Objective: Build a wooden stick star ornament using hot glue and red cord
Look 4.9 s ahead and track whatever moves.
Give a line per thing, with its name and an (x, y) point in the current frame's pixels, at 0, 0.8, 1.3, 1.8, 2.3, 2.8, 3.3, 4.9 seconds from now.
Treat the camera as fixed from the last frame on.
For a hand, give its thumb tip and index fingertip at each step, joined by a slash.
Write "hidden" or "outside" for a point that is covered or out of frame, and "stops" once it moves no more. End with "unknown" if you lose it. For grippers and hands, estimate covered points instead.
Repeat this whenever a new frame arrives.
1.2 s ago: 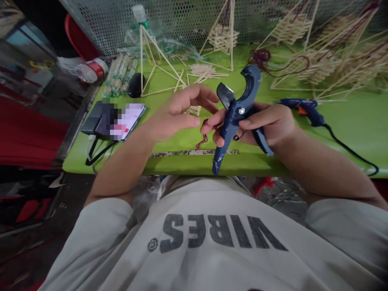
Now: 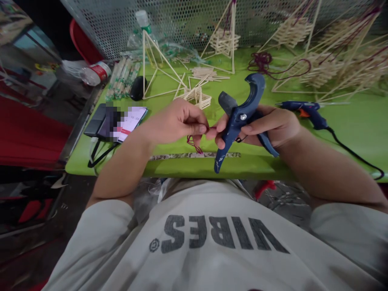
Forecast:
blue pipe cutter: (242, 118) (243, 111) (248, 108) (233, 129) (228, 135) (224, 132) (229, 130) (282, 3)
piece of red cord: (196, 139) (191, 107) (181, 107) (198, 108) (192, 126) (196, 127) (199, 129) (116, 84)
left hand: (217, 136)/(204, 137) (192, 82)/(188, 99) (181, 76)/(178, 75) (200, 103)/(186, 109) (200, 119)/(187, 120) (202, 124)/(198, 127) (201, 119)/(198, 126) (41, 13)/(74, 0)
right hand: (240, 132)/(221, 128) (236, 123)/(220, 116) (240, 118)/(224, 113) (231, 139)/(210, 138) (226, 150)/(207, 147) (223, 146)/(207, 142) (224, 140)/(212, 137) (277, 15)/(262, 22)

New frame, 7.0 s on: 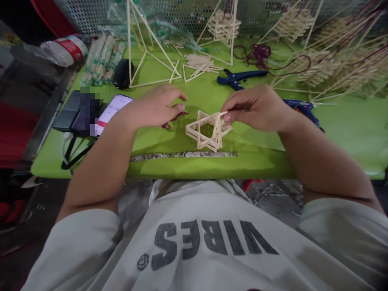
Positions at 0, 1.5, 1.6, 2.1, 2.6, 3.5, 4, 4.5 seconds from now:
layered wooden stick star: (209, 131) (210, 131) (212, 131) (213, 130) (217, 130) (213, 127) stops
right hand: (220, 122)/(222, 118) (218, 128)/(222, 123) (219, 130)/(224, 125) (224, 133)/(228, 133) (228, 130)/(230, 132) (224, 126)/(222, 130) (225, 127)/(223, 130) (223, 131)/(220, 134)

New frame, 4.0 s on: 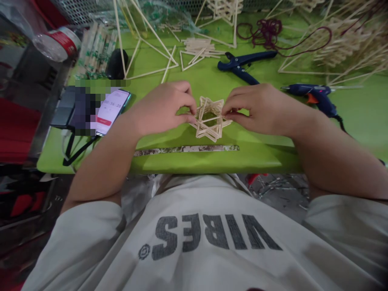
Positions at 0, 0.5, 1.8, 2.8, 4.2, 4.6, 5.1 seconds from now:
left hand: (193, 119)/(193, 117) (197, 120)/(195, 117) (192, 116)/(193, 122) (189, 113)/(197, 122) (192, 112)/(198, 108) (193, 116)/(198, 117) (193, 115)/(195, 125)
right hand: (225, 118)/(224, 122) (223, 123)/(220, 127) (223, 122)/(221, 125) (218, 119)/(213, 121) (248, 99)/(249, 98) (225, 115)/(217, 120) (222, 118)/(219, 124)

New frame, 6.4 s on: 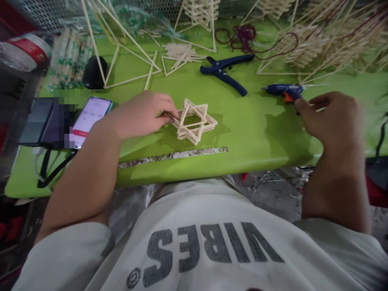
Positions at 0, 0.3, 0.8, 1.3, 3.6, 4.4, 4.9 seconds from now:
piece of red cord: hidden hidden hidden hidden (156, 121) (148, 118) (132, 115)
layered wooden stick star: (194, 121) (192, 121) (190, 126) (190, 131) (185, 109) stops
small wooden stick triangle: (189, 118) (186, 119) (186, 123) (186, 135) (145, 98) (141, 95) (105, 71)
blue hot glue gun: (290, 91) (294, 84) (277, 70) (249, 73) (226, 107) (220, 104) (220, 104)
left hand: (172, 117)/(178, 122) (170, 116)/(175, 123) (166, 118)/(171, 128) (167, 128)/(174, 135) (154, 114)/(137, 111) (141, 117)/(127, 108) (127, 100)/(96, 92)
right hand: (297, 109)/(310, 109) (294, 97)/(298, 105) (239, 90)/(243, 96) (238, 99)/(226, 107) (239, 112)/(229, 101) (235, 102)/(231, 99) (127, 118)/(138, 116)

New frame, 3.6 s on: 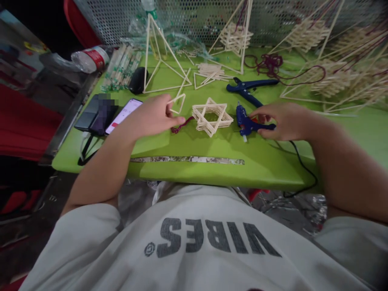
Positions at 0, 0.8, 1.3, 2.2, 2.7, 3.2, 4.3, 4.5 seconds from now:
piece of red cord: (181, 125) (176, 122) (167, 118) (186, 117) (207, 115) (215, 125) (217, 121) (215, 120)
small wooden stick triangle: (177, 104) (175, 102) (158, 82) (175, 64) (207, 90) (210, 111) (219, 122) (217, 122)
blue hot glue gun: (246, 122) (277, 133) stops
left hand: (181, 119)/(167, 114) (170, 120)/(161, 111) (167, 105)/(145, 96) (191, 94)/(157, 91) (215, 112)/(195, 104) (217, 138)/(208, 122) (209, 122)/(217, 116) (210, 123)/(217, 117)
right hand: (258, 129)/(249, 117) (257, 119)/(253, 115) (163, 119)/(171, 119) (187, 111)/(197, 113) (230, 107)/(223, 109) (230, 118)/(216, 117) (215, 126)/(217, 128) (214, 126)/(216, 128)

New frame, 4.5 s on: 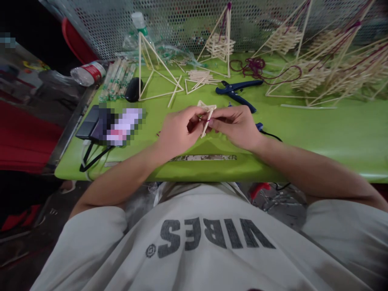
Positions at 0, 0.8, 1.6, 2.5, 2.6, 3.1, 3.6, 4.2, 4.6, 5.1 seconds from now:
piece of red cord: (205, 120) (206, 120) (204, 120) (208, 119) (208, 119) (209, 123) (207, 123) (206, 124) (197, 137) (201, 136)
small wooden stick triangle: (207, 122) (207, 126) (214, 127) (213, 128) (213, 128) (215, 132) (212, 133) (215, 134) stops
left hand: (201, 123)/(207, 117) (201, 121)/(200, 126) (203, 122)/(200, 126) (205, 119)/(203, 124) (206, 119)/(201, 124) (202, 124)/(210, 127) (203, 122)/(208, 121) (206, 122)/(202, 127) (209, 129)/(203, 129) (209, 129)/(207, 131)

